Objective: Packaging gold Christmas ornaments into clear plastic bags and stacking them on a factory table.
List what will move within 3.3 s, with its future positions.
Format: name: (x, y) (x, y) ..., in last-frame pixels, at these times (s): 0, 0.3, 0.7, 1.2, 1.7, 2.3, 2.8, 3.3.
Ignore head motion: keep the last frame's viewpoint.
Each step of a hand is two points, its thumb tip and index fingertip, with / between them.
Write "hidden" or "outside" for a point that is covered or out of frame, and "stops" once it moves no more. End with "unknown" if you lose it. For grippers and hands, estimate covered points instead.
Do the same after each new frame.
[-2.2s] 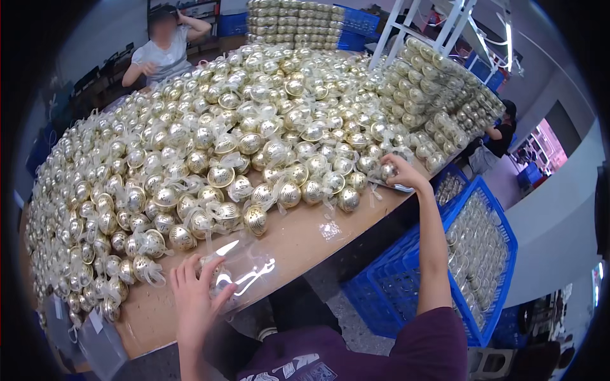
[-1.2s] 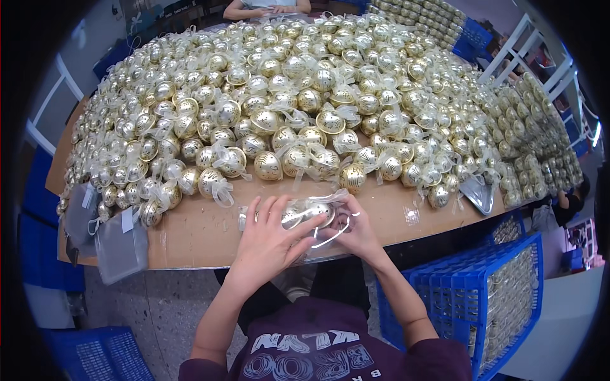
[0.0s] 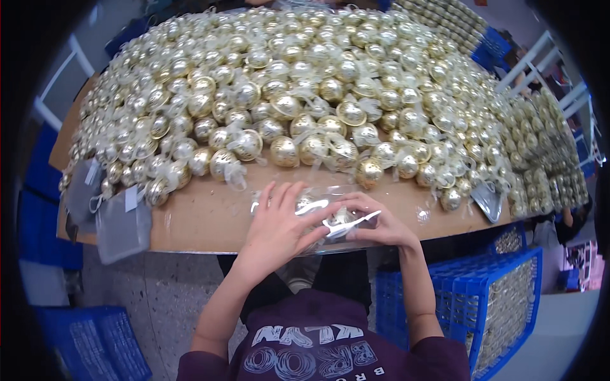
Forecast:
clear plastic box: (315, 221) (309, 218) (315, 215) (326, 214) (315, 218) (314, 217) (339, 196) (324, 183)
gold ball ornament: (341, 220) (324, 217) hidden hidden hidden hidden hidden hidden
gold ball ornament: hidden hidden hidden (477, 177) (384, 212) (335, 225) (346, 209) hidden
left hand: (323, 228)/(335, 203) (321, 229)/(333, 204) (316, 226)/(332, 206) (315, 226)/(326, 206) (318, 226)/(331, 204) (328, 245)/(334, 206) (364, 226)/(310, 180) (291, 194)/(282, 190)
right hand: (353, 232)/(344, 200) (337, 229)/(342, 199) (347, 224)/(351, 207) (468, 176)/(478, 176) (381, 234)/(386, 198) (348, 242)/(341, 219) (355, 226)/(390, 187) (352, 201)/(353, 193)

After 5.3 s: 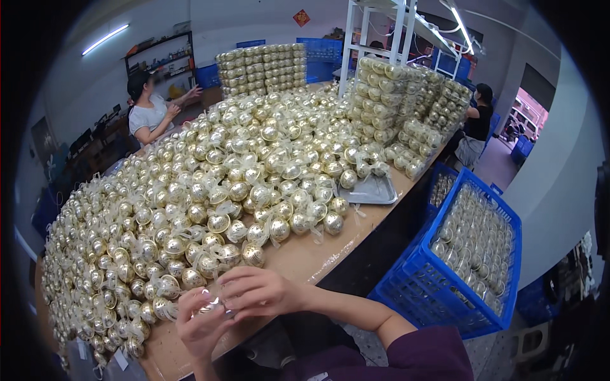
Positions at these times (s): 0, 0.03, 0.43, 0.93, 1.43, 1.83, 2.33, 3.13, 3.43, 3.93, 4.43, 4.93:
clear plastic box: (217, 307) (218, 306) (289, 222) (398, 153) hidden hidden hidden hidden hidden hidden hidden hidden
clear plastic box: hidden hidden hidden hidden outside outside (248, 361) (225, 285) (212, 293) (210, 296) (206, 307) (208, 314)
left hand: (234, 324)/(220, 311) (235, 323)/(222, 312) (263, 227)/(258, 210) (160, 327)/(144, 314) outside outside (265, 374)/(235, 348) (208, 312)/(204, 294) (215, 311)/(191, 295) (201, 300)/(171, 298) (201, 306)/(170, 309) (203, 312)/(168, 311)
right hand: (240, 319)/(229, 309) (241, 319)/(230, 311) (285, 268)/(316, 218) (406, 162)/(401, 148) (267, 238)/(262, 241) (174, 360)/(174, 371) (263, 357)/(254, 334) (264, 250)/(247, 255) (234, 285)/(224, 256) (228, 268)/(226, 241) (215, 305)/(207, 293) (215, 300)/(207, 291)

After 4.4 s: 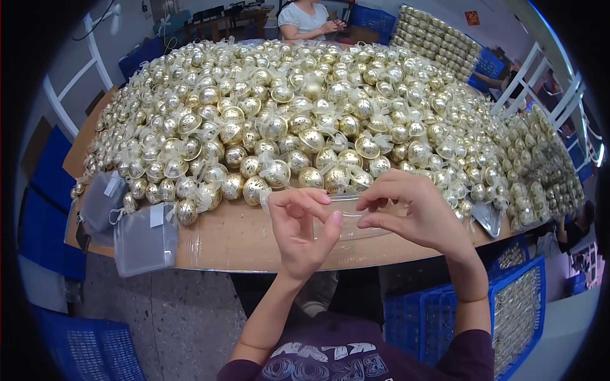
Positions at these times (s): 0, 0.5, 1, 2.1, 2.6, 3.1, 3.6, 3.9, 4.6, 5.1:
clear plastic box: (351, 221) (341, 228) (338, 233) (337, 229) (336, 245) (220, 251) (315, 240) (321, 248) (344, 252) (341, 255)
gold ball ornament: hidden hidden hidden hidden hidden (460, 201) (427, 198) (424, 217) (306, 245) (303, 238)
left hand: (340, 216)/(307, 198) (331, 222)/(293, 198) (325, 219)/(294, 195) (314, 202)/(311, 176) (328, 255)/(334, 240) (209, 270)/(185, 244) (289, 266)/(291, 243) (304, 281)/(297, 243) (319, 290)/(332, 260) (318, 288)/(324, 258)
right hand: (362, 225)/(362, 207) (356, 219)/(361, 206) (350, 219)/(354, 206) (345, 192)/(346, 191) (350, 214)/(348, 197) (361, 245)/(369, 215) (421, 193)/(438, 199) (440, 220)/(426, 196) (324, 260)/(317, 234) (373, 267)/(361, 253)

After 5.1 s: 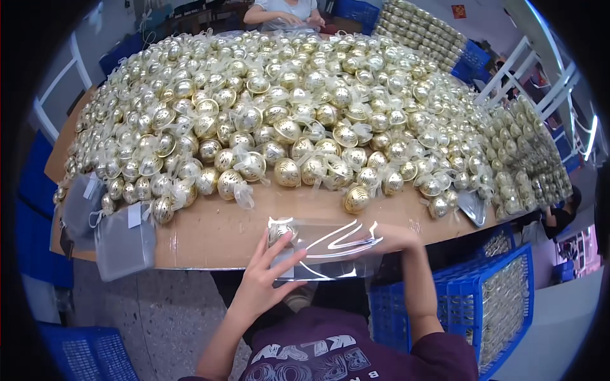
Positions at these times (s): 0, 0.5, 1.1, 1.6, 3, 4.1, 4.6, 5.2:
clear plastic box: (322, 250) (322, 249) (325, 247) (313, 248) (307, 235) stops
gold ball ornament: (282, 233) (287, 234) (288, 234) (278, 233) (264, 225) (264, 223) hidden hidden
gold ball ornament: (356, 199) (372, 192) (389, 237) (283, 263) hidden hidden hidden hidden
gold ball ornament: hidden hidden hidden hidden hidden hidden (357, 99) (387, 128)
left hand: (300, 284)/(305, 254) (304, 283)/(309, 253) (297, 283)/(300, 249) (299, 286)/(304, 256) (292, 272)/(292, 244) (310, 261)/(293, 250) (314, 239)/(304, 238) (312, 238)/(299, 240)
right hand: (356, 261)/(343, 247) (372, 213)/(372, 182) (387, 252)/(392, 223) (296, 265)/(288, 247) (310, 170)/(309, 133) (374, 182)/(366, 174) (354, 114)/(353, 85) (377, 128)/(389, 113)

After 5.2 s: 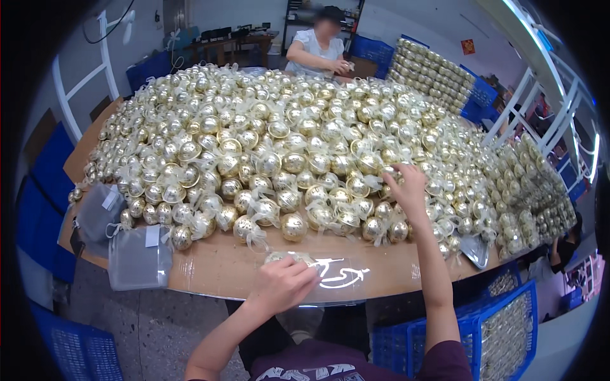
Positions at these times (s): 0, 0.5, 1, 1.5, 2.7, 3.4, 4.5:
gold ball ornament: hidden (377, 164) (379, 263) (336, 292) hidden hidden hidden
left hand: (317, 279)/(305, 280) (315, 282)/(305, 281) (311, 279)/(306, 272) (314, 277)/(307, 266) (327, 293)/(315, 270) (315, 298)/(305, 272) (317, 291)/(308, 268)
right hand: (384, 176)/(395, 161) (369, 182)/(379, 158) (376, 276)/(384, 249) (349, 302)/(338, 280) (342, 195)/(342, 190) (426, 199)/(427, 197) (386, 274)/(400, 254)

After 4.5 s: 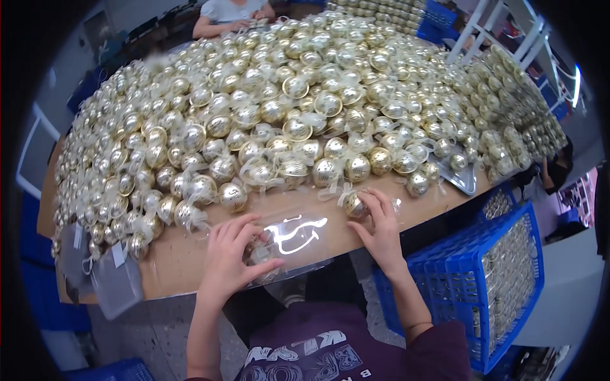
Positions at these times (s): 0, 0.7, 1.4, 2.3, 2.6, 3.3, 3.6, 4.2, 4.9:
gold ball ornament: (356, 204) (271, 229) (279, 228) (284, 226) (288, 222) hidden hidden hidden hidden
gold ball ornament: hidden hidden (437, 179) (298, 253) (301, 255) hidden hidden hidden hidden
left hand: (277, 263)/(259, 240) (269, 266)/(275, 239) (272, 263)/(277, 237) (284, 265)/(288, 231) (303, 272)/(313, 215) (259, 246)/(240, 249) (255, 230)/(220, 231) (258, 227)/(222, 231) (265, 236)/(244, 193)
right hand: (355, 223)/(366, 197) (379, 186)/(383, 176) (455, 182)/(439, 159) (316, 241)/(306, 232) (320, 239)/(315, 221) (323, 231)/(326, 216) (295, 226)/(290, 215) (283, 229)/(281, 217) (294, 218)/(306, 214)

